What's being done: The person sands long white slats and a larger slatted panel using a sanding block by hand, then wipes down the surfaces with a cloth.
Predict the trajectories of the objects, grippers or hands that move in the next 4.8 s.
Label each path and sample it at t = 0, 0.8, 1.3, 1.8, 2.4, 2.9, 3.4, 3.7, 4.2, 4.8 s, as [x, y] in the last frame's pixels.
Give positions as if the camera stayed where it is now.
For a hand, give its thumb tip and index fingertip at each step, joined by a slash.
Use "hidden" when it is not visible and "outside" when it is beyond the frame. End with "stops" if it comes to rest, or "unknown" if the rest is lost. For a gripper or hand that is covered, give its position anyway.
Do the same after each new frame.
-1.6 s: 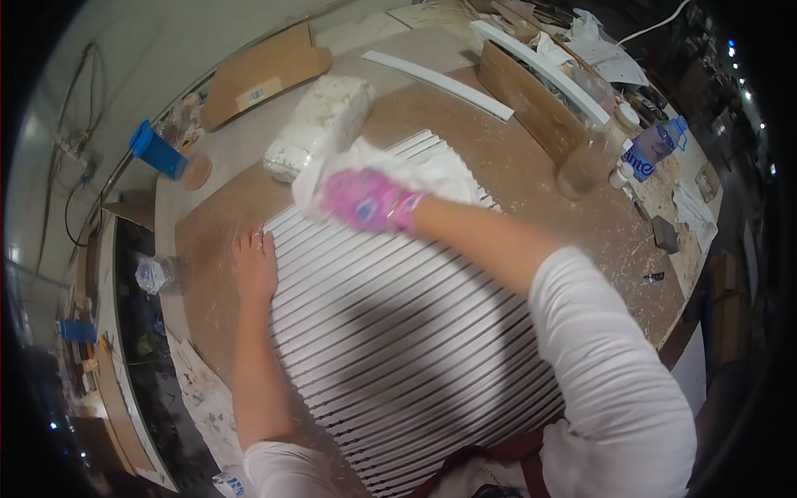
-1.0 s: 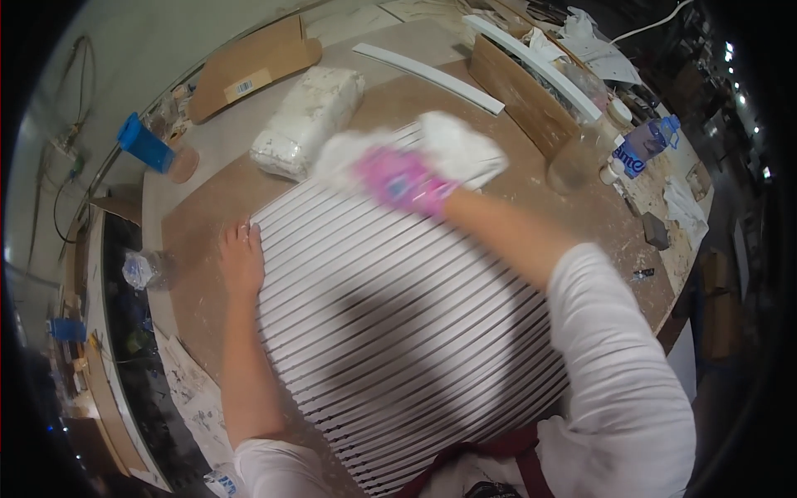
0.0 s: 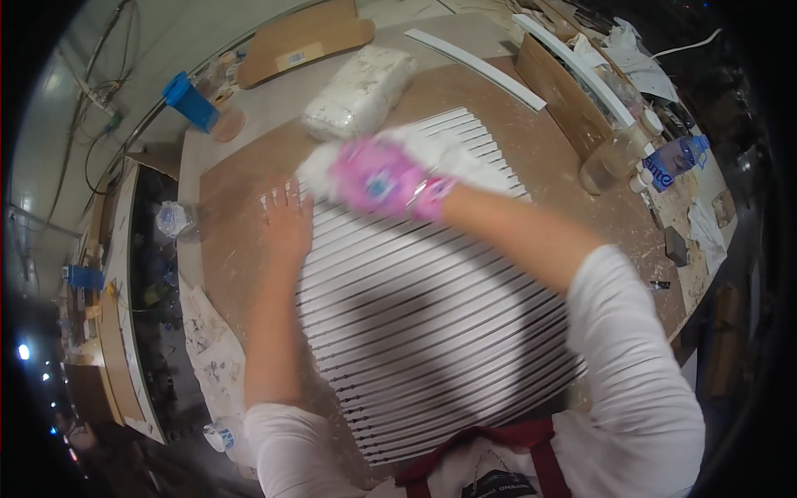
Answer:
white wiping cloth: [405, 159] [485, 172] [498, 202] [523, 194] [395, 267] [460, 176] [537, 205] [551, 213] [541, 249] [599, 255]
left hand: [311, 200]/[293, 179] [312, 196]/[298, 178] [382, 245]/[371, 211] [388, 242]/[375, 209] [306, 259]/[295, 235] [347, 282]/[322, 251] [382, 304]/[359, 269] [383, 303]/[358, 265] [405, 341]/[381, 298] [450, 433]/[448, 392]
right hand: [357, 183]/[368, 178] [446, 197]/[442, 197] [455, 228]/[453, 222] [529, 223]/[517, 215] [356, 269]/[340, 246] [464, 213]/[442, 187] [520, 230]/[508, 216] [543, 240]/[533, 221] [513, 273]/[506, 261] [586, 273]/[584, 258]

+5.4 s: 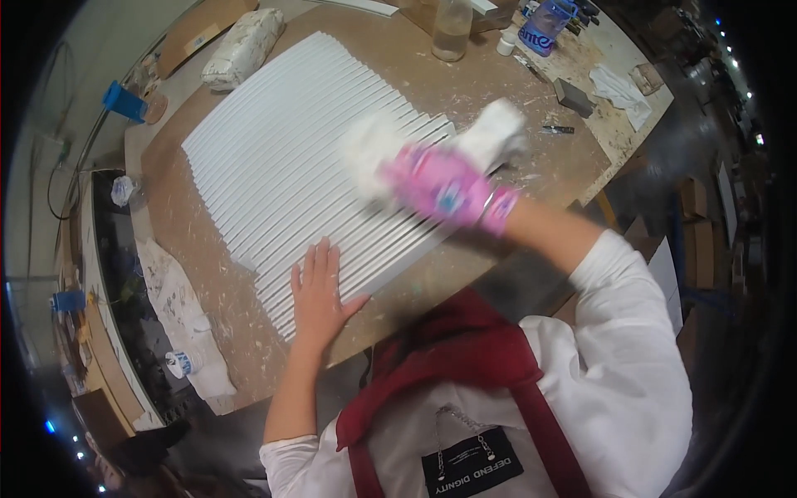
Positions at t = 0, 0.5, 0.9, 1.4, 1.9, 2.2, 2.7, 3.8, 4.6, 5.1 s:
white wiping cloth: [417, 147] [494, 130] [474, 119] [463, 107] [516, 93] [533, 180] [440, 298] [506, 283] [351, 140] [357, 184]
panel-like batch of white slats: [318, 174] [326, 177] [324, 175] [334, 169] [331, 167] [326, 171] [342, 171] [332, 174] [303, 170] [303, 170]
left hand: [362, 298]/[333, 250] [258, 275]/[252, 263] [275, 274]/[245, 253] [365, 294]/[323, 242] [365, 294]/[323, 244] [306, 271]/[281, 225] [219, 110]/[208, 110] [241, 112]/[234, 109] [318, 322]/[293, 274] [320, 309]/[293, 265]
right hand: [411, 189]/[402, 178] [483, 112]/[480, 100] [452, 107]/[446, 93] [448, 126]/[447, 119] [511, 88]/[510, 85] [534, 171]/[532, 160] [436, 304]/[419, 286] [517, 260]/[508, 249] [352, 171]/[353, 174] [365, 214]/[364, 209]

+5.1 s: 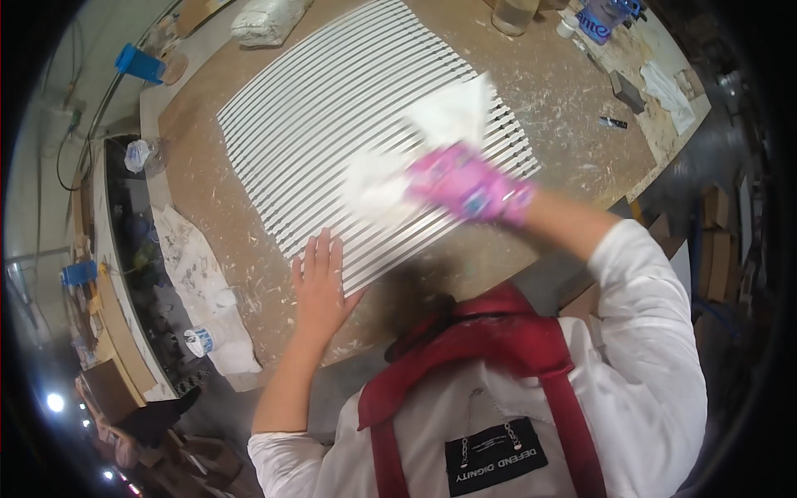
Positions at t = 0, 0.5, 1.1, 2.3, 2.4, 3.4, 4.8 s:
white wiping cloth: [411, 156] [443, 203] [324, 126] [254, 163] [255, 150] [456, 281] [553, 69]
panel-like batch of white slats: [367, 131] [367, 131] [367, 131] [367, 131] [367, 131] [370, 137] [344, 106]
left hand: [360, 287]/[334, 239] [363, 285]/[336, 241] [304, 97]/[311, 87] [286, 168]/[273, 152] [281, 161]/[270, 148] [262, 88]/[250, 82] [286, 262]/[256, 242]
right hand: [420, 188]/[417, 183] [449, 226]/[447, 216] [502, 82]/[489, 42] [444, 112]/[446, 78] [444, 113]/[446, 78] [434, 248]/[431, 266] [563, 62]/[567, 27]

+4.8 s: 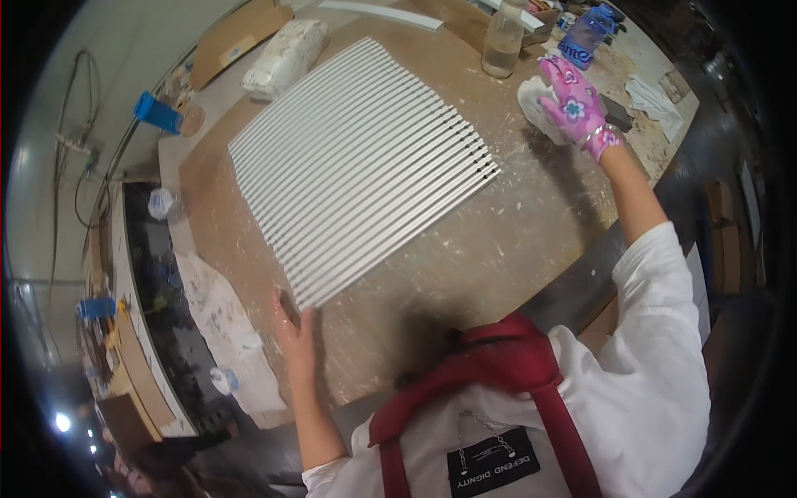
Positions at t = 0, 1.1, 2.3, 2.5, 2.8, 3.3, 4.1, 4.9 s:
long white slat: hidden [419, 250] [435, 251] [443, 244] [438, 249] [433, 256] [419, 283] [431, 273]
small white sanding block: [250, 340] [250, 340] [250, 340] [250, 340] [250, 340] [250, 340] [250, 340] [557, 170]
left hand: [309, 307]/[280, 290] [324, 321]/[303, 310] [346, 331]/[332, 316] [384, 314]/[367, 291] [387, 308]/[373, 287] [420, 298]/[394, 275] [429, 312]/[404, 288] [460, 284]/[437, 250]
right hand: [548, 100]/[549, 64] [514, 184]/[509, 166] [555, 179]/[547, 159] [575, 184]/[570, 164] [595, 169]/[589, 153] [541, 154]/[530, 137] [278, 329]/[254, 305] [560, 174]/[551, 151]

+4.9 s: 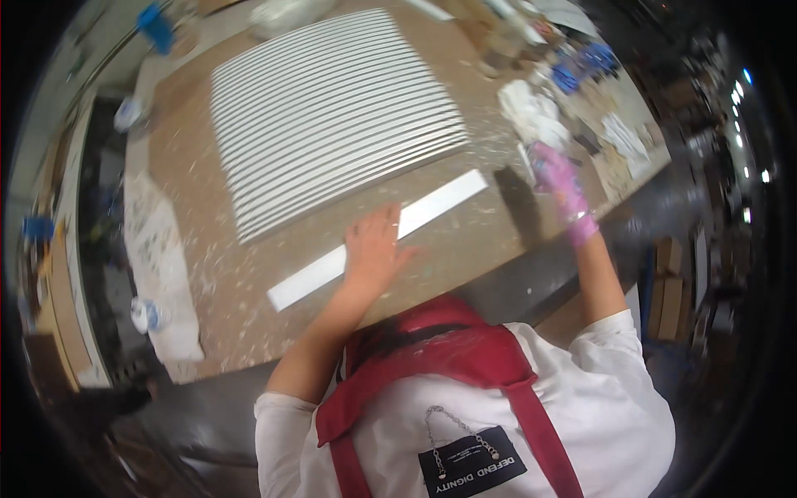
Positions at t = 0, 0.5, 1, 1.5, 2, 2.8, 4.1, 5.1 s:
long white slat: [384, 234] [396, 244] [387, 249] [372, 269] [373, 244] [378, 269] [380, 252] [393, 266]
small white sanding block: [527, 163] [493, 199] [493, 194] [269, 317] [268, 226] [261, 306] [493, 226] [473, 163]
left hand: [409, 251]/[395, 211] [418, 253]/[414, 225] [409, 266]/[403, 233] [405, 243]/[399, 227] [398, 253]/[397, 240] [404, 251]/[401, 231] [391, 267]/[388, 239] [369, 219]/[372, 196]
right hand: [529, 166]/[524, 147] [498, 204]/[497, 182] [499, 196]/[484, 176] [278, 310]/[271, 305] [287, 227]/[264, 205] [270, 294]/[262, 291] [500, 241]/[502, 217] [478, 176]/[481, 158]

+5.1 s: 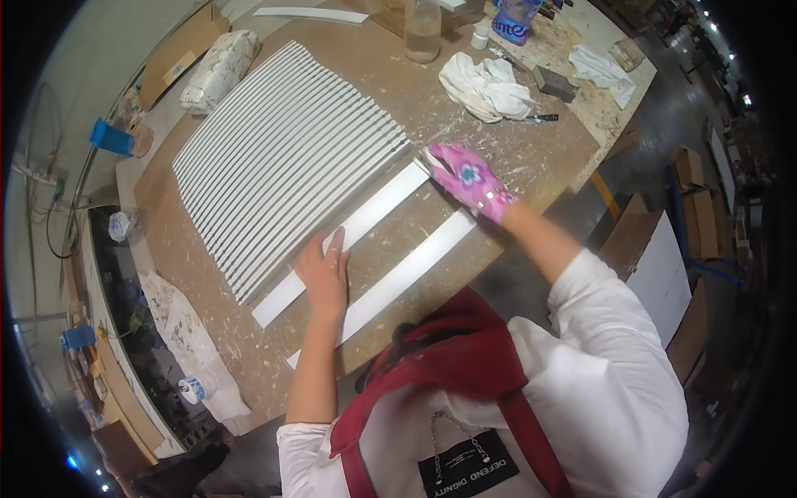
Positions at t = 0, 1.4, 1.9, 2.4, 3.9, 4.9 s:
long white slat: [342, 238] [334, 249] [339, 250] [345, 251] [337, 268] [370, 260]
small white sanding block: [427, 163] [441, 113] [438, 185] [437, 174] [210, 310] [501, 132]
left hand: [345, 256]/[340, 234] [349, 253]/[339, 235] [347, 264]/[335, 240] [351, 263]/[339, 240] [370, 259]/[349, 238] [354, 306]/[334, 286]
right hand: [438, 174]/[437, 153] [446, 127]/[440, 111] [449, 190]/[445, 172] [446, 177]/[445, 162] [223, 310]/[216, 298] [512, 134]/[507, 117]

